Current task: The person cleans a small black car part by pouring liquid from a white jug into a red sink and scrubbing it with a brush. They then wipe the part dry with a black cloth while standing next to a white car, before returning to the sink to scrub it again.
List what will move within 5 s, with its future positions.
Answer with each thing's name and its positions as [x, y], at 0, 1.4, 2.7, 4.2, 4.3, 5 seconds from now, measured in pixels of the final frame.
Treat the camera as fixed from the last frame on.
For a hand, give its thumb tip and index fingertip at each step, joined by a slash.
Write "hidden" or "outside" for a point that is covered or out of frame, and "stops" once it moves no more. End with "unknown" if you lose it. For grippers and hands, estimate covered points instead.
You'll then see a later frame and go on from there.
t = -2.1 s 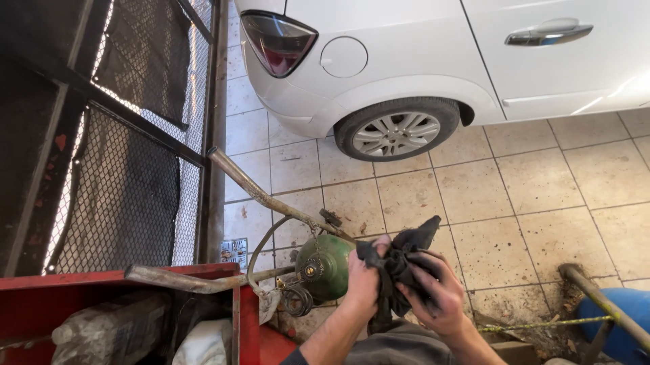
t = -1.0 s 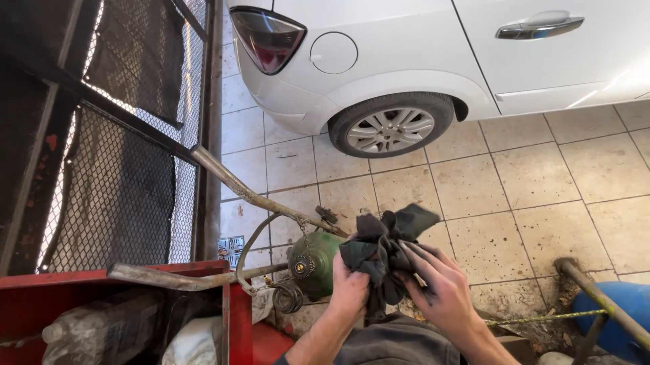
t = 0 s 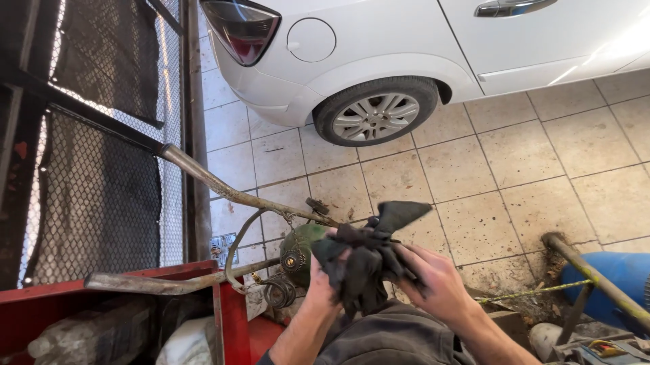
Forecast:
black cloth: [368, 259] [385, 277] [387, 281] [386, 274] [391, 278] [386, 271]
left hand: [347, 249]/[351, 234] [370, 274]/[378, 252] [376, 282]/[386, 267] [386, 308]/[387, 250] [386, 300]/[388, 251] [379, 268]/[377, 255]
right hand: [396, 276]/[397, 243] [419, 287]/[406, 264] [413, 296]/[406, 272] [400, 281]/[404, 243] [403, 275]/[406, 245] [412, 259]/[408, 247]

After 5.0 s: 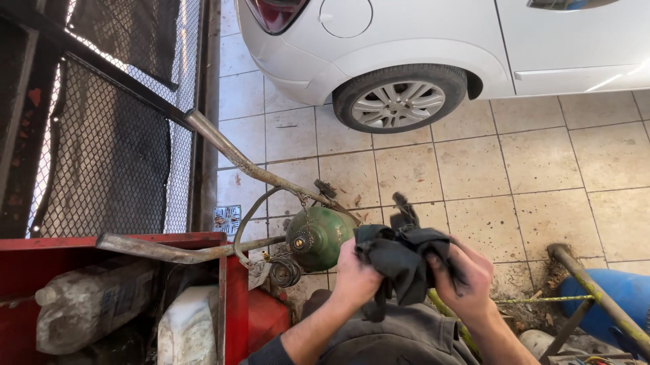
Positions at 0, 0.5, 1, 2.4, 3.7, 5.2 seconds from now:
black cloth: [401, 261] [385, 264] [396, 257] [403, 262] [407, 277] [442, 282]
left hand: [393, 256]/[392, 243] [382, 260]/[384, 240] [385, 273]/[387, 240] [400, 265]/[397, 230] [404, 259]/[400, 243] [378, 262]/[368, 257]
right hand: [432, 252]/[429, 240] [414, 272]/[400, 242] [415, 274]/[421, 230] [427, 288]/[426, 265] [428, 281]/[432, 272] [464, 287]/[492, 262]

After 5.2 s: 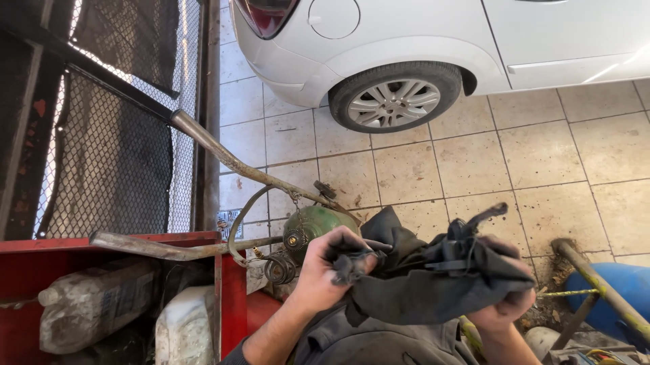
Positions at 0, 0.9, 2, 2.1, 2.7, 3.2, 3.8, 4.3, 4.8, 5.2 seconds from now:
black cloth: [437, 279] [441, 292] [461, 248] [438, 249] [389, 251] [392, 255] [404, 251] [394, 237] [385, 241] [387, 253]
small black car part: hidden [421, 252] [381, 239] [380, 245] [371, 254] [360, 255] [369, 231] [354, 230] [363, 251] [355, 243]
left hand: [373, 260]/[364, 254] [439, 288]/[426, 225] [341, 211]/[388, 206] [358, 212]/[395, 217] [376, 224]/[385, 246] [353, 206]/[389, 229] [337, 228]/[367, 200] [316, 213]/[358, 202] [352, 219]/[371, 192] [339, 210]/[370, 214]
right hand: [458, 284]/[485, 259] [459, 256]/[450, 238] [434, 254]/[433, 226] [436, 253]/[437, 224] [407, 248]/[405, 245] [403, 246]/[394, 236] [413, 225]/[405, 218] [408, 226]/[408, 230] [384, 239]/[379, 234] [401, 238]/[398, 235]

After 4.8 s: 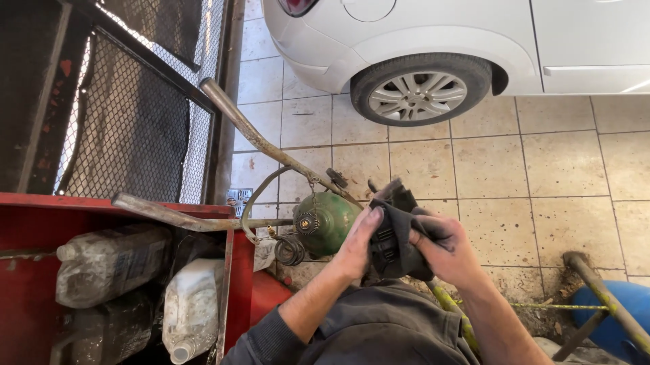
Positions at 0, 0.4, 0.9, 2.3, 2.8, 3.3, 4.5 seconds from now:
black cloth: [406, 235] [406, 248] [415, 223] [437, 212] [414, 217] [412, 218] [402, 244]
small black car part: [384, 243] [373, 235] [385, 221] [379, 238] [375, 251] [389, 247] [371, 231]
left hand: [377, 210]/[397, 185] [360, 199]/[391, 207] [397, 225]/[380, 194] [369, 206]/[403, 222] [358, 203]/[391, 217] [389, 221]/[390, 218] [360, 238]/[395, 211]
right hand: [405, 234]/[400, 228] [422, 235]/[419, 230] [392, 251]/[393, 214] [455, 217]/[453, 209] [416, 240]/[410, 202] [427, 244]/[413, 227] [407, 280]/[405, 259]

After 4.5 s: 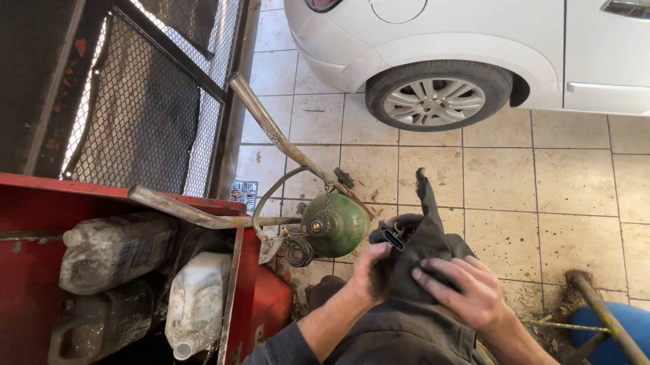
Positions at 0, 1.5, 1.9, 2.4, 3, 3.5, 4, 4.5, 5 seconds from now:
black cloth: [425, 253] [427, 240] [451, 251] [444, 247] [431, 232] [413, 241] [425, 235] [413, 245] [418, 242]
small black car part: [394, 238] [399, 237] [396, 247] [400, 248] [385, 226] [383, 221] [386, 227] [393, 236] [387, 225]
left hand: [384, 245]/[420, 219] [382, 203]/[406, 208] [377, 198]/[410, 217] [383, 201]/[413, 224] [370, 194]/[393, 213] [366, 195]/[387, 209] [369, 199]/[390, 216] [375, 211]/[389, 222] [367, 202]/[394, 199]
right hand: [427, 291]/[427, 270] [407, 287]/[423, 238] [487, 236]/[474, 231] [421, 268]/[420, 247] [402, 274]/[401, 238] [410, 283]/[404, 242] [409, 268]/[421, 231] [412, 278]/[404, 246] [414, 272]/[411, 252]

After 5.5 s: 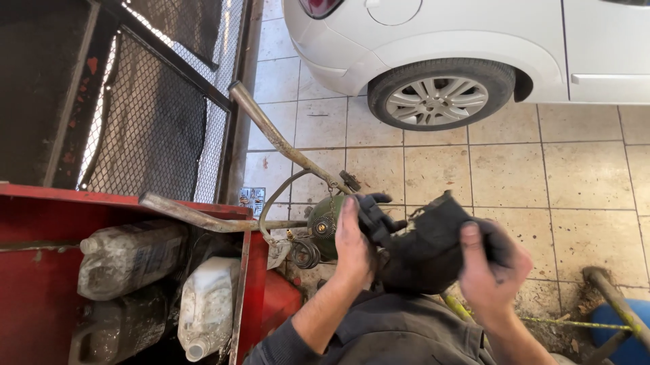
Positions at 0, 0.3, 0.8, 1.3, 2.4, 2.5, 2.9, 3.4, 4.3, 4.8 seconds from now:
black cloth: [432, 248] [413, 208] [397, 236] [443, 243] [450, 231] [442, 227] [415, 242] [408, 244] [411, 237] [426, 242]
small black car part: [375, 225] [375, 221] [376, 215] [378, 243] [377, 249] [377, 249] [392, 267] [393, 272] [388, 261] [369, 251]
left hand: [346, 197]/[372, 198] [365, 208]/[363, 200] [359, 194]/[373, 203] [357, 196]/[386, 202] [370, 208]/[396, 221] [370, 208]/[404, 214] [405, 260]/[419, 239] [387, 226]/[401, 227] [386, 217]/[406, 225] [368, 211]/[386, 236]
right hand: [462, 230]/[460, 228] [392, 244]/[385, 210] [393, 264]/[388, 229] [460, 231]/[455, 227] [459, 229]/[457, 219] [455, 230]/[453, 220] [416, 286]/[403, 239] [405, 277]/[406, 240] [427, 273]/[404, 252] [432, 270]/[424, 248]

